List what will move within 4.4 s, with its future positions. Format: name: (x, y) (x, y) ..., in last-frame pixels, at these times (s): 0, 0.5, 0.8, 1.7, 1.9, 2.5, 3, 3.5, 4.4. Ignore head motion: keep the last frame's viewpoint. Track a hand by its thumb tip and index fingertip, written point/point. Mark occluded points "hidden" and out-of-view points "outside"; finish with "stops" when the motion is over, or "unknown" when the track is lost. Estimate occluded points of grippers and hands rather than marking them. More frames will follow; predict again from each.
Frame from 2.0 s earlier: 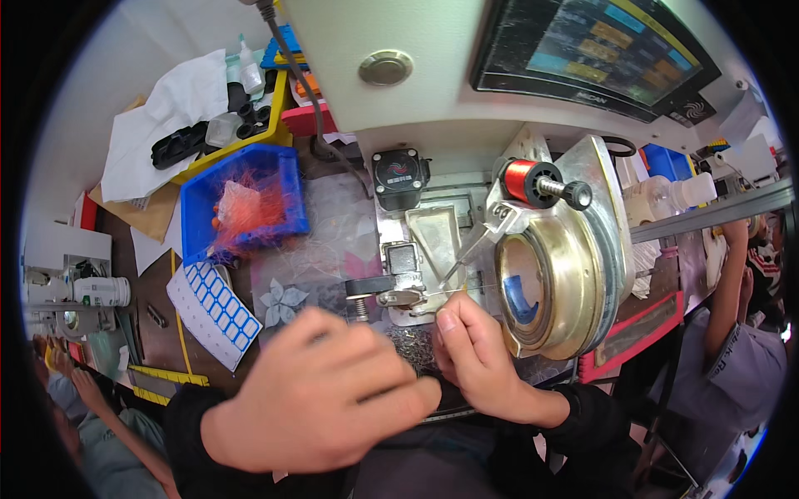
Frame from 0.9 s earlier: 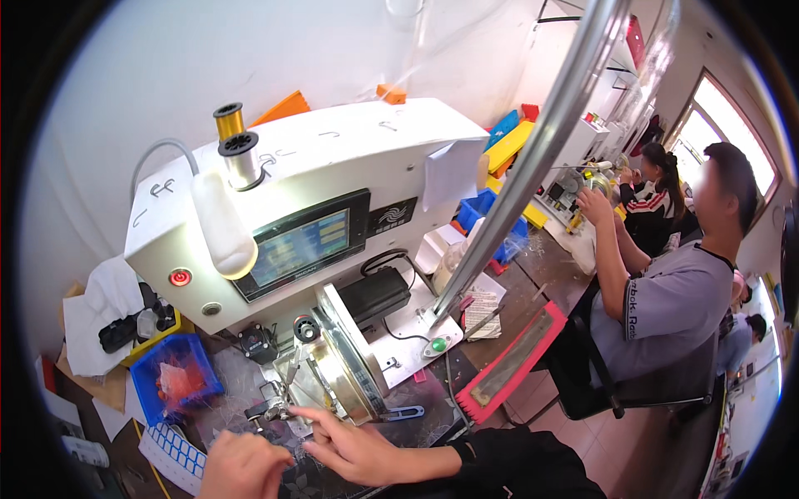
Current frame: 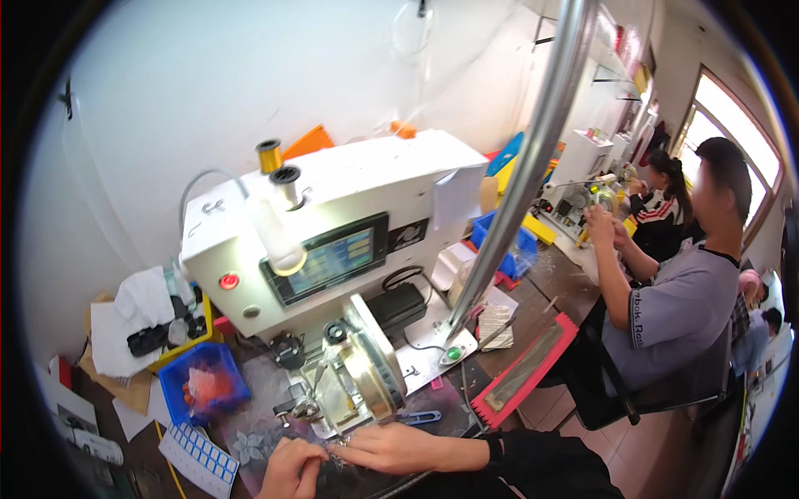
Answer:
thin glue brush: hidden (365, 438) (371, 436) (349, 433) (346, 419) (350, 427) stops
left hand: (316, 457)/(322, 459) (327, 460)/(332, 454) (332, 463)/(336, 453) (332, 462)/(337, 452) (332, 462)/(336, 453) (329, 460)/(333, 453) (323, 465)/(330, 462) (261, 424)/(266, 419) (277, 429)/(286, 423)
right hand: (359, 460)/(340, 447) (391, 488)/(407, 476) outside/(428, 488) (369, 488)/(390, 479) (355, 456)/(356, 441) (442, 414)/(453, 416) (440, 408)/(448, 410) (435, 413)/(443, 413) (417, 409)/(427, 410)

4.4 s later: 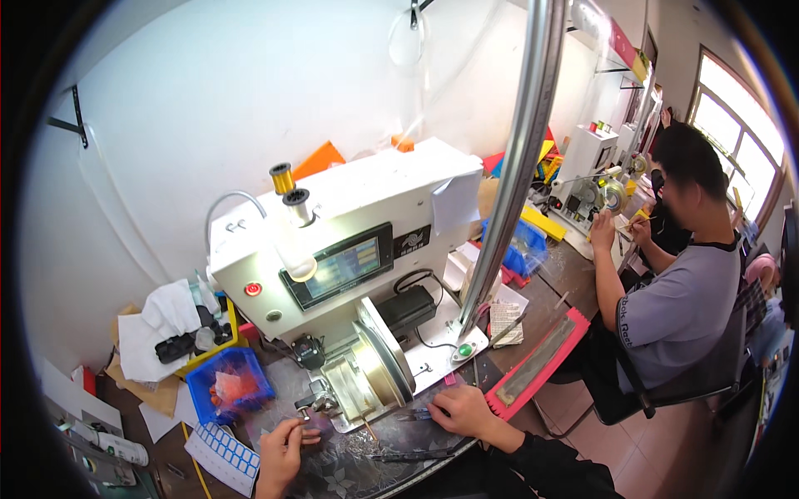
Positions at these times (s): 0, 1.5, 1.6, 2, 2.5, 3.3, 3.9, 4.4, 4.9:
slim gray metal file: (504, 332) (504, 332) (504, 332) (501, 340) (520, 354) (518, 376) stops
left hand: (297, 428)/(306, 422) (287, 439)/(287, 428) (285, 438)/(285, 429) (285, 437)/(285, 431) (284, 436)/(285, 427) (283, 435)/(284, 421) (282, 434)/(283, 421) unknown
right hand: (429, 407)/(439, 407) (468, 378)/(474, 375) (498, 350)/(499, 340) (522, 333)/(515, 325) (528, 352)/(529, 337) (511, 373)/(518, 359) stops

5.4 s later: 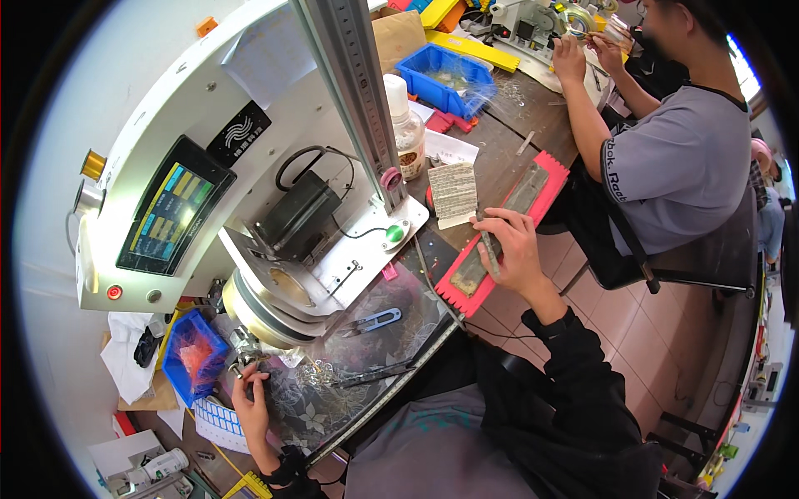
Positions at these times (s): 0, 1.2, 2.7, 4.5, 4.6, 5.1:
blue thread snips: (373, 322) (373, 322) hidden hidden hidden (362, 400)
slim gray metal file: (487, 247) (499, 244) (427, 240) stops
left hand: (256, 379)/(253, 365) (257, 378)/(255, 364) (256, 366)/(250, 353) (253, 360)/(255, 356) (252, 360)/(254, 356) (260, 367)/(261, 361)
right hand: (481, 247)/(480, 228) (489, 242)/(488, 224) (386, 325)/(382, 309) (643, 314)/(651, 317) (643, 313)/(649, 317) (378, 390)/(383, 399)

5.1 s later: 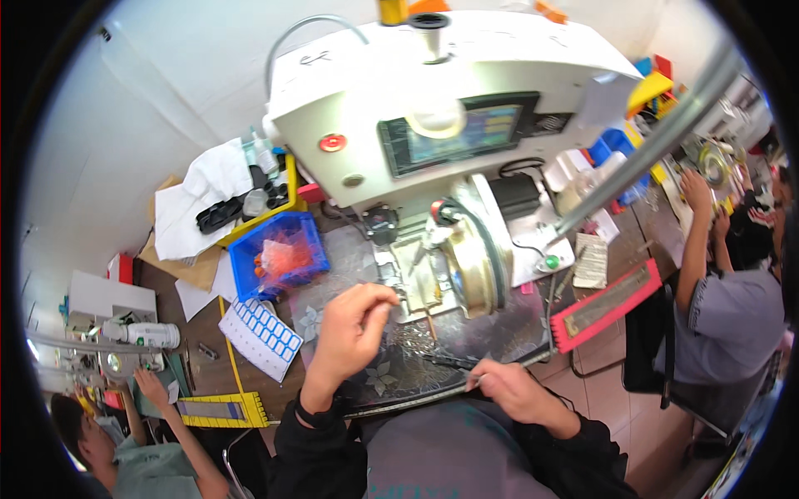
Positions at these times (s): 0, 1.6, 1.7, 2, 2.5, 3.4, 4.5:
blue thread snips: (476, 379) (417, 308) (416, 309) (416, 363) (495, 337) (524, 311) (524, 311)
left hand: (384, 307)/(391, 302) (387, 316)/(394, 310) (385, 316)/(392, 310) (304, 287)/(288, 252) (257, 257)/(248, 232) (395, 302)/(387, 272) (373, 310)/(377, 280)
right hand: (481, 377)/(471, 386) (424, 298)/(424, 332) (424, 300)/(424, 334) (421, 360)/(415, 380) (485, 341)/(498, 330) (412, 325)/(412, 318) (399, 295)/(404, 289)

